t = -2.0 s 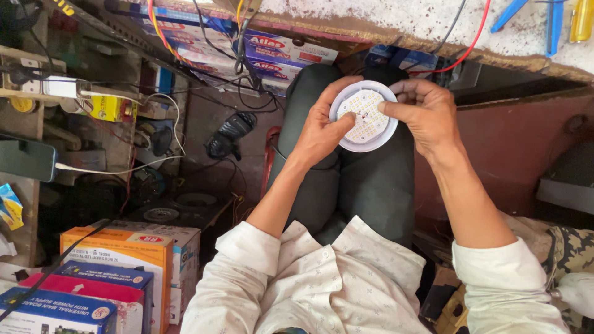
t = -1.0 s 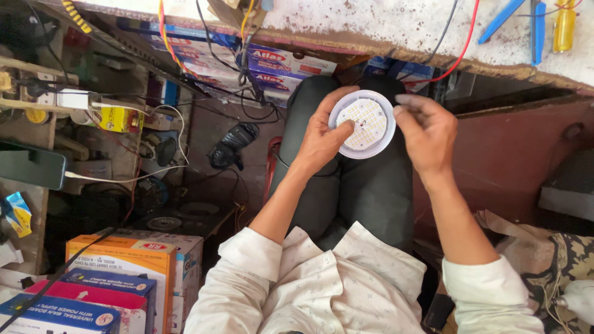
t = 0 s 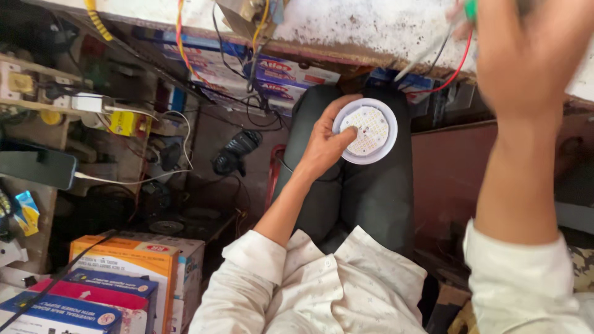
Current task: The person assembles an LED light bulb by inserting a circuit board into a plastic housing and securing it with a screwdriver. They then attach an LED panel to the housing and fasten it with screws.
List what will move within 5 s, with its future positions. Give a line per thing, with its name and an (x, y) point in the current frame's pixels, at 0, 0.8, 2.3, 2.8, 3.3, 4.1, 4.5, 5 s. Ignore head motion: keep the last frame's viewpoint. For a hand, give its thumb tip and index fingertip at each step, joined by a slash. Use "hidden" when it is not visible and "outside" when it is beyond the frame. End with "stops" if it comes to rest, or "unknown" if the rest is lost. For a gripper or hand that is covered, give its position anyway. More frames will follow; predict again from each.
green-handled screwdriver: (455, 26) (444, 154) (429, 132) (428, 133) (429, 135) (428, 136) (428, 121) outside
right hand: (491, 31)/(523, 11) (437, 148)/(490, 153) (429, 138)/(469, 149) (427, 140)/(465, 157) (431, 133)/(466, 147) (425, 134)/(463, 146) (418, 134)/(474, 131) outside

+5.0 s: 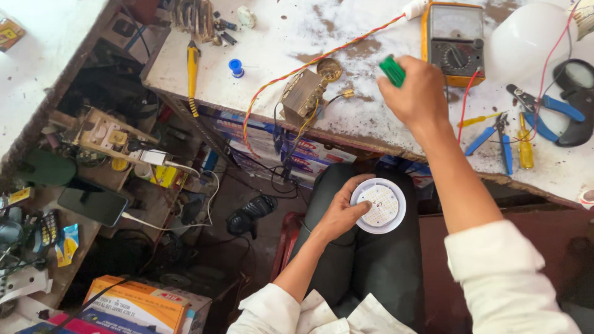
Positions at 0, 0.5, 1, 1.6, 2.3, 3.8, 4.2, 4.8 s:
green-handled screwdriver: (394, 73) (396, 155) (397, 229) (386, 229) (381, 229) (419, 243) (408, 233) (408, 234)
right hand: (382, 80)/(394, 75) (404, 140)/(406, 142) (382, 222)/(386, 217) (380, 227)/(384, 218) (374, 226)/(379, 220) (401, 238)/(447, 242) (422, 244)/(442, 238) (411, 241)/(436, 251)

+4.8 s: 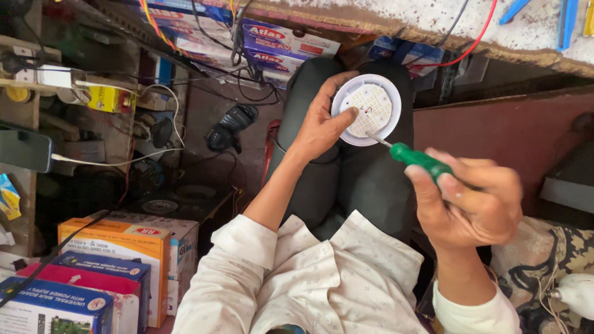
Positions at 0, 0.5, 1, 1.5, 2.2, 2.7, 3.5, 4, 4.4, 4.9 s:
green-handled screwdriver: (412, 159) (409, 156) (408, 159) (416, 153) (409, 152) (412, 159) (414, 158) (466, 115) (451, 111) (445, 108)
right hand: (416, 166)/(450, 179) (409, 167)/(442, 177) (414, 172)/(447, 181) (414, 169)/(451, 176) (418, 156)/(445, 171) (417, 169)/(443, 179) (407, 169)/(451, 175) (461, 115)/(529, 126) (443, 111)/(511, 111) (461, 105)/(495, 122)

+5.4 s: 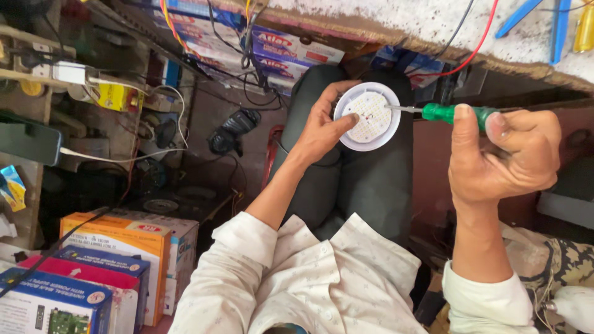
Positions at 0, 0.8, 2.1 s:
right hand: (461, 107)/(488, 126) (456, 109)/(488, 128) (439, 115)/(492, 114)

